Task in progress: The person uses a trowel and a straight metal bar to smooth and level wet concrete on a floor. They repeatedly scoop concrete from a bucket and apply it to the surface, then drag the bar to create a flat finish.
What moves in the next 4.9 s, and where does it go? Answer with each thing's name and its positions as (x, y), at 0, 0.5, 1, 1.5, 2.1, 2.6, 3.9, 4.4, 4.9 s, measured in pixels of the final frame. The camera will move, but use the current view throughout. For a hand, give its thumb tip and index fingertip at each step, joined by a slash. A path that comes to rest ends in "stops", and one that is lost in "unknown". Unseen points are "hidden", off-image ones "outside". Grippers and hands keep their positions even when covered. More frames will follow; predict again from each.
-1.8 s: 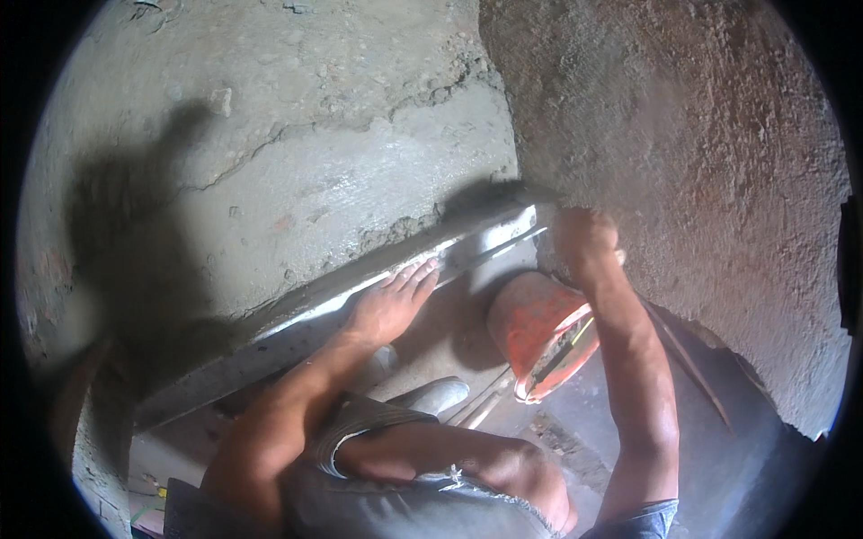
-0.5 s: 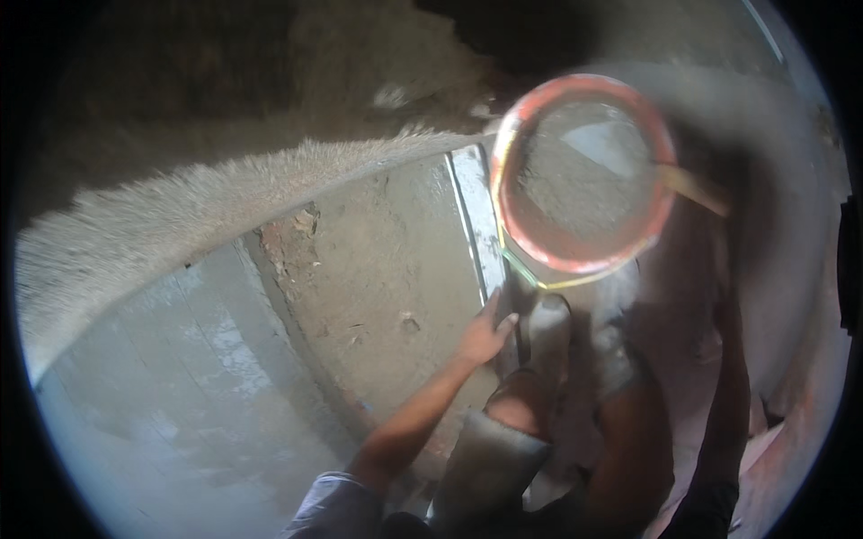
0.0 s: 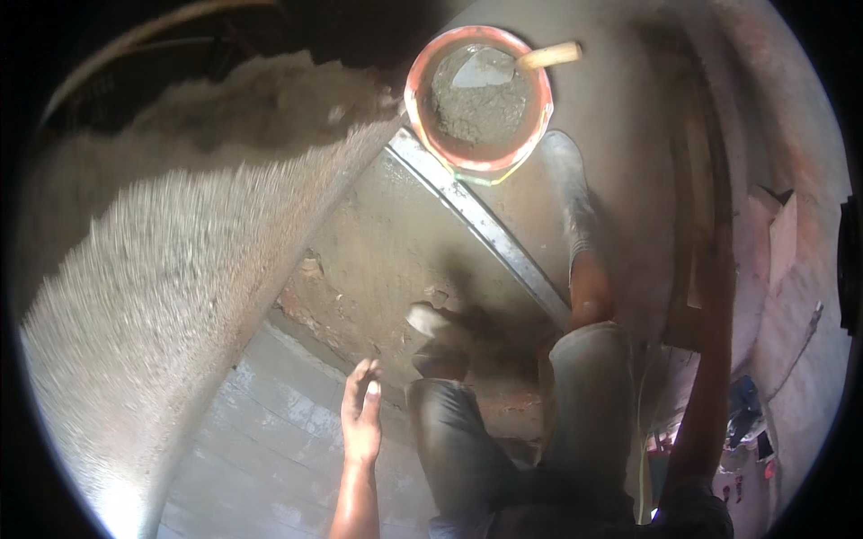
long wooden float trowel: (696, 216) (428, 297) (462, 218) (454, 196) (461, 229) (475, 256) (469, 201) (465, 189) (462, 201)
straight metal bar: (485, 229) (485, 229) (485, 229) (470, 171) (497, 200) (560, 263) (589, 117) (583, 105) (595, 115)
left hand: (375, 386)/(369, 365) (433, 336)/(434, 330) (467, 243)/(470, 235) (451, 202)/(452, 200) (437, 204)/(441, 194) (465, 231)/(474, 232) (471, 212)/(474, 210) (467, 203)/(470, 201) (462, 205)/(467, 206)
right hand: (693, 239)/(709, 226) (456, 402)/(458, 387) (494, 240)/(495, 228) (460, 177)/(467, 163) (455, 169)/(461, 146) (587, 327)/(593, 321) (603, 324)/(609, 322) stops

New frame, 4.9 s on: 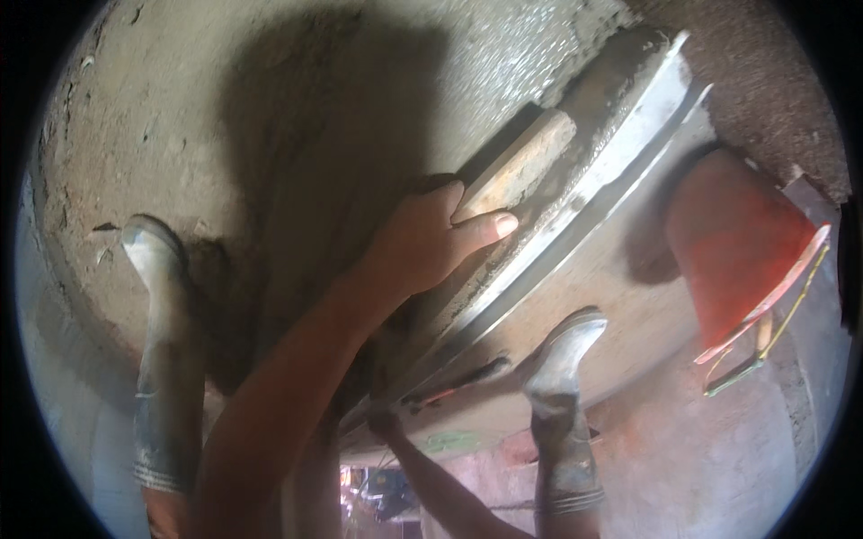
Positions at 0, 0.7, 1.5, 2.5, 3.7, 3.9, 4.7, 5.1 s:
long wooden float trowel: (492, 209) (428, 322) (425, 315) (397, 333) (410, 334) (337, 325) (419, 241) (438, 248)
straight metal bar: (553, 243) (519, 306) (524, 304) (542, 254) (555, 261) (517, 276) (508, 254) (502, 265)
left hand: (496, 225)/(473, 219) (398, 366)/(388, 344) (409, 339)/(400, 319) (380, 356)/(374, 330) (381, 369)/(374, 356) (329, 380)/(317, 354) (383, 271)/(391, 252) (400, 273)/(404, 259)

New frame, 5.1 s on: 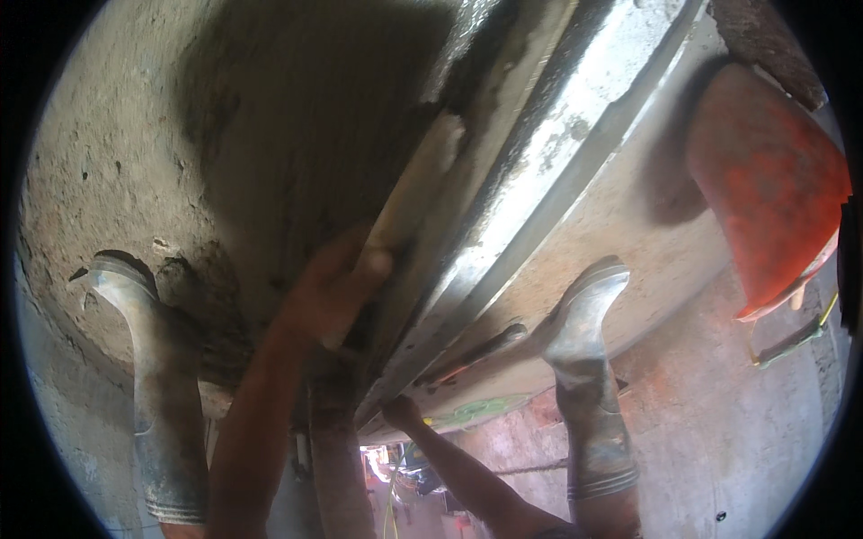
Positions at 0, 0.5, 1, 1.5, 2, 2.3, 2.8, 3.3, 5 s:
long wooden float trowel: (425, 216) (425, 266) (414, 285) (434, 242) (453, 202) (444, 213) (407, 308) (462, 197) (390, 145)
straight metal bar: (506, 222) (543, 227) (546, 208) (544, 222) (549, 221) (533, 239) (546, 231) (539, 235) (512, 185)
left hand: (381, 253)/(387, 233) (395, 309)/(383, 281) (380, 333)/(375, 313) (398, 288)/(390, 277) (404, 249)/(396, 217) (450, 231)/(417, 232) (375, 350)/(369, 331) (449, 232)/(427, 217) (317, 215)/(342, 214)

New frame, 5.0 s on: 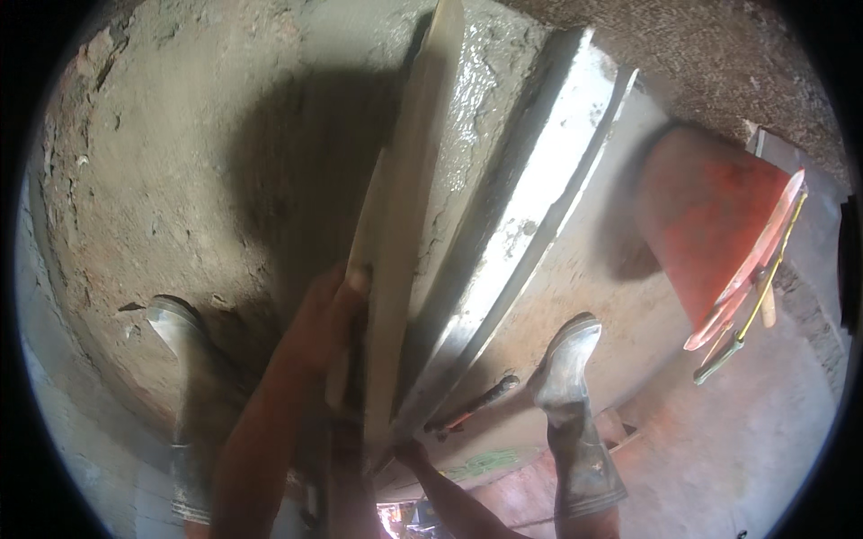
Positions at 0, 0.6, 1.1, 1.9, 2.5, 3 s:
long wooden float trowel: (391, 236) (416, 249) (426, 261) (434, 261) (397, 298) (400, 283)
left hand: (344, 285)/(359, 284) (384, 273)/(397, 265) (400, 295)/(390, 284) (408, 297)/(407, 274) (376, 368)/(363, 341) (363, 320)/(370, 308)

